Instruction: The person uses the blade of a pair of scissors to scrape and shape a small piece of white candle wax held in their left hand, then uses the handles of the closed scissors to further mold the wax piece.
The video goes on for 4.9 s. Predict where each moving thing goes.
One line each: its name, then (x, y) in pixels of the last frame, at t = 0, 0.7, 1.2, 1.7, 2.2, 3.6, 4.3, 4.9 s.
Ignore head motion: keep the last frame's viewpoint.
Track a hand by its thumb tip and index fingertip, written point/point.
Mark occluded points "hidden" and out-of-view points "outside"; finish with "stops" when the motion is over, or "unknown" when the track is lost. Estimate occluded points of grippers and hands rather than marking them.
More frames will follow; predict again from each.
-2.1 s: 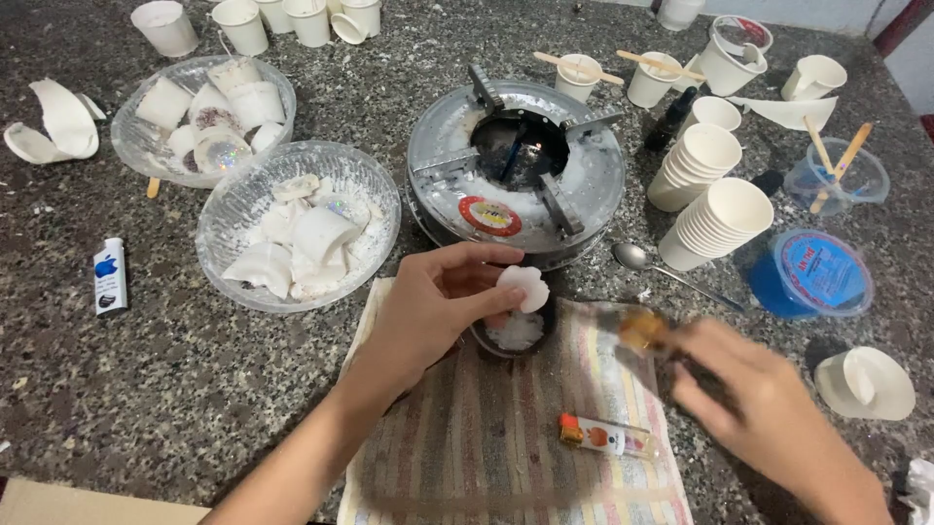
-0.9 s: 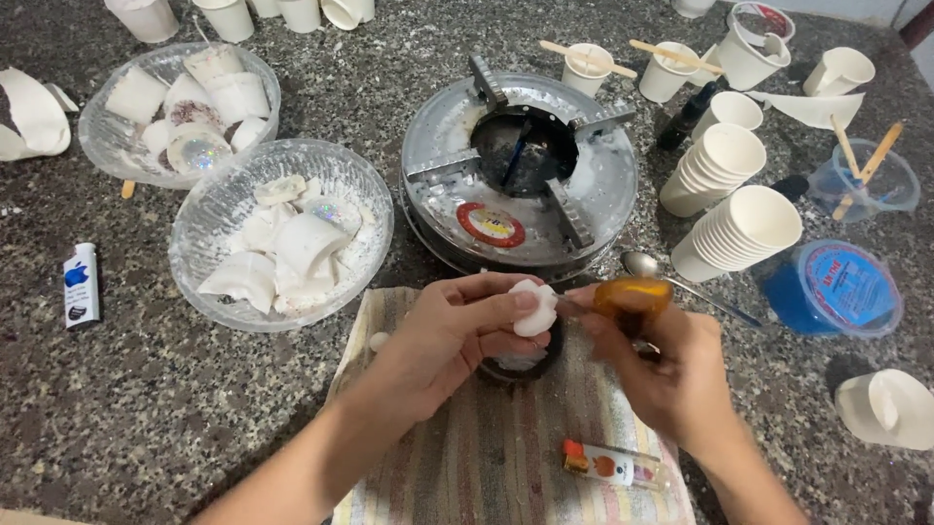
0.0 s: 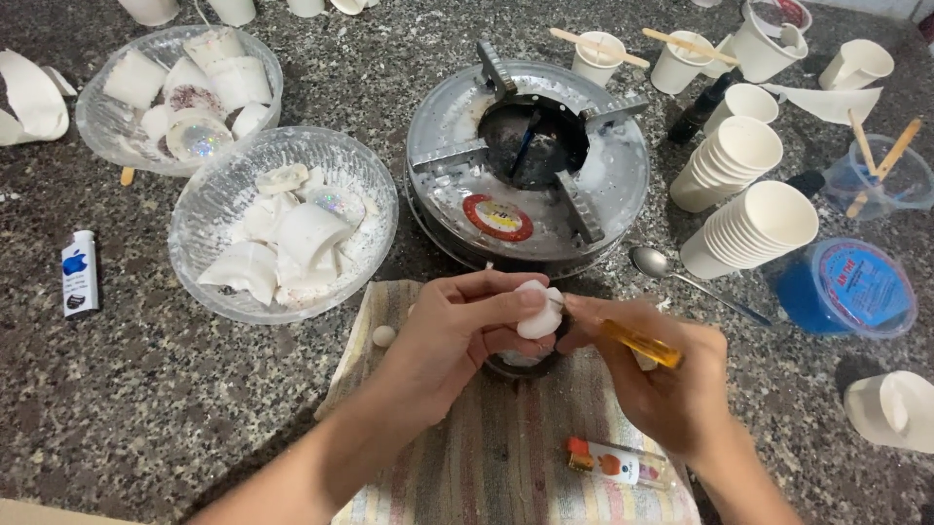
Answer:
right hand: (597, 321)/(572, 306) (583, 333)/(565, 319) (588, 337)/(581, 317) (593, 331)/(571, 316) (584, 334)/(566, 325) (585, 344)/(565, 333) (594, 325)/(573, 318) (590, 330)/(576, 324)

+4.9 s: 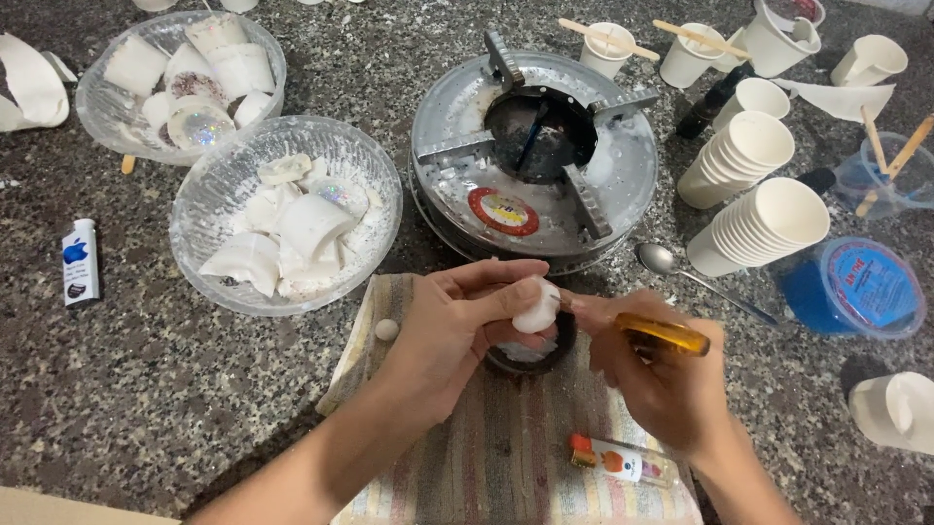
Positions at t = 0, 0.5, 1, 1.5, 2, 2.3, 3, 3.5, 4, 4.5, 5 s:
right hand: (598, 325)/(584, 318) (590, 327)/(569, 316) (582, 330)/(567, 327) (588, 327)/(571, 326) (579, 339)/(565, 321) (582, 326)/(569, 328) (578, 322)/(564, 330) (581, 332)/(568, 339) (580, 323)/(566, 330) (583, 327)/(568, 324) (594, 315)/(582, 327)

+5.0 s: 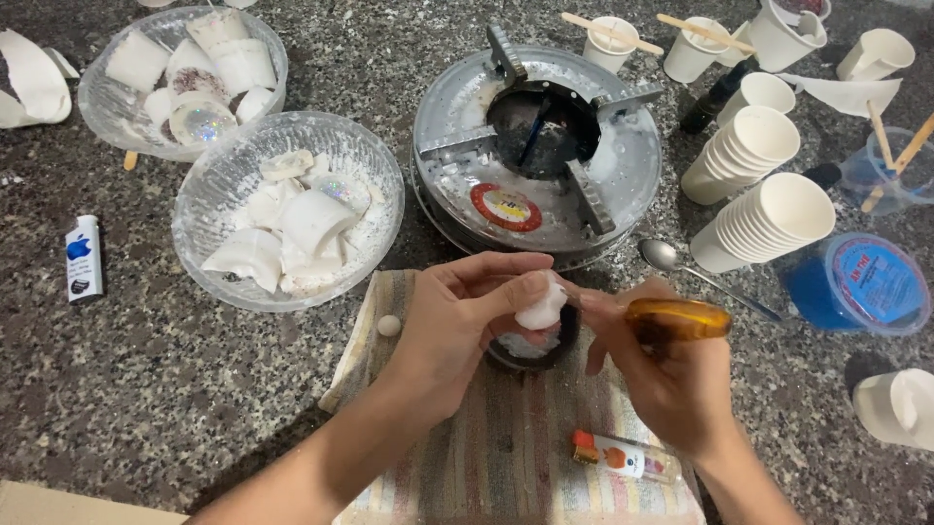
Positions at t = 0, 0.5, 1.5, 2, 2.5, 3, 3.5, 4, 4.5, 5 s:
orange-handled scissors: (654, 321) (655, 323) (642, 330) (641, 328) (645, 316) (639, 316) stops
right hand: (596, 310)/(584, 322) (602, 320)/(587, 320) (594, 333)/(580, 323) (595, 323)/(578, 309) (586, 326)/(578, 338) stops

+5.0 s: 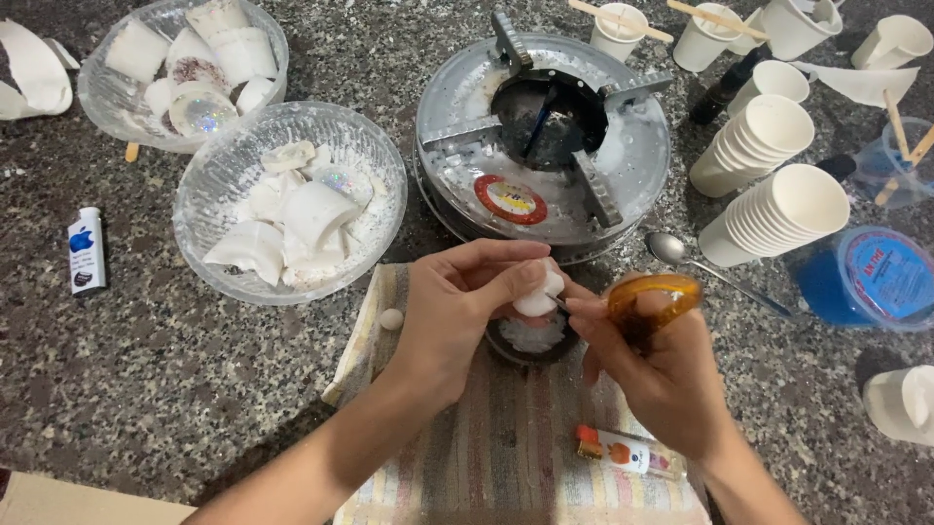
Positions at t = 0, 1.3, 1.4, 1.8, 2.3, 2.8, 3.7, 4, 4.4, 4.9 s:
left hand: (542, 270)/(547, 251) (541, 266)/(540, 244) (546, 272)/(546, 243) (556, 288)/(546, 244) (563, 293)/(547, 255) (560, 291)/(552, 256) stops
right hand: (582, 317)/(573, 320) (590, 309)/(591, 310) (595, 305)/(598, 314) (601, 298)/(581, 282) (596, 304)/(575, 294) (598, 308)/(576, 296) (596, 314)/(580, 309) (598, 312)/(578, 303) (598, 307)/(585, 310) (596, 312)/(577, 307)

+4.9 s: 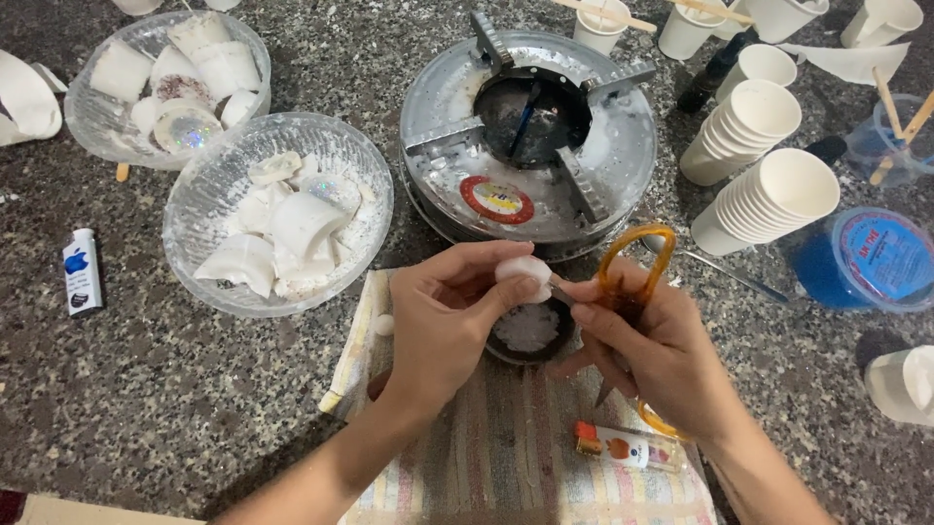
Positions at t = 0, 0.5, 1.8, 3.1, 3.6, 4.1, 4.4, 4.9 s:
small white flower-shaped wax piece: (524, 279) (526, 279) (525, 279) (523, 278) (527, 280) (536, 293) (535, 297) (534, 289)
orange-handled scissors: (623, 305) (627, 301) (625, 303) (622, 306) (636, 296) (641, 298) (636, 304) (636, 292)
left hand: (539, 282)/(531, 251) (537, 281)/(529, 251) (538, 283)/(530, 252) (535, 279)/(529, 247) (525, 276)/(533, 246) (536, 279)/(553, 256) (536, 283)/(550, 261) (544, 274)/(566, 264)
right hand: (580, 307)/(560, 302) (584, 306)/(563, 291) (584, 307)/(560, 295) (580, 313)/(563, 299) (589, 303)/(574, 302) (589, 318)/(571, 310) (578, 319)/(571, 324) (585, 318)/(573, 313)

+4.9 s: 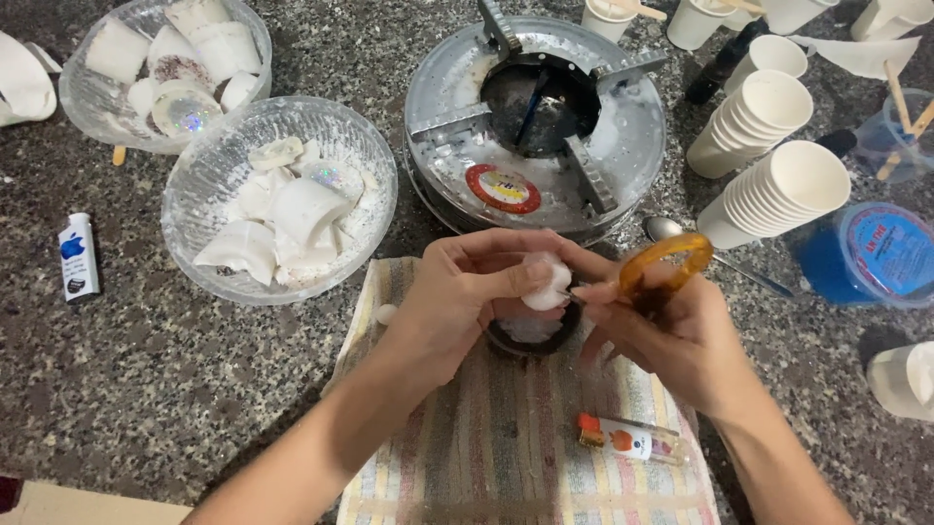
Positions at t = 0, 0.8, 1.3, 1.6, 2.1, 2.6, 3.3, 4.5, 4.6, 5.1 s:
small white flower-shaped wax piece: (546, 283) (539, 278) (540, 275) (536, 268) (546, 287) (548, 295) (541, 297) (537, 301) (537, 300) (537, 290)
orange-handled scissors: (648, 287) (633, 292) (635, 285) (637, 285) (668, 274) (646, 282) (646, 289) (639, 299) stops
left hand: (557, 267)/(578, 257) (549, 260)/(559, 248) (547, 257)/(561, 244) (541, 251)/(551, 233) (552, 301)/(554, 249) (547, 288)/(550, 261) (544, 283)/(482, 264) (547, 286)/(462, 284) (547, 284)/(462, 283) (541, 276)/(460, 280)
right hand: (595, 312)/(582, 307) (582, 300)/(565, 295) (587, 302)/(574, 296) (587, 307)/(568, 303) (613, 290)/(608, 282) (593, 288)/(573, 278) (591, 285)/(597, 312) (590, 306)/(595, 325) (580, 305)/(598, 343) (597, 309)/(587, 310)

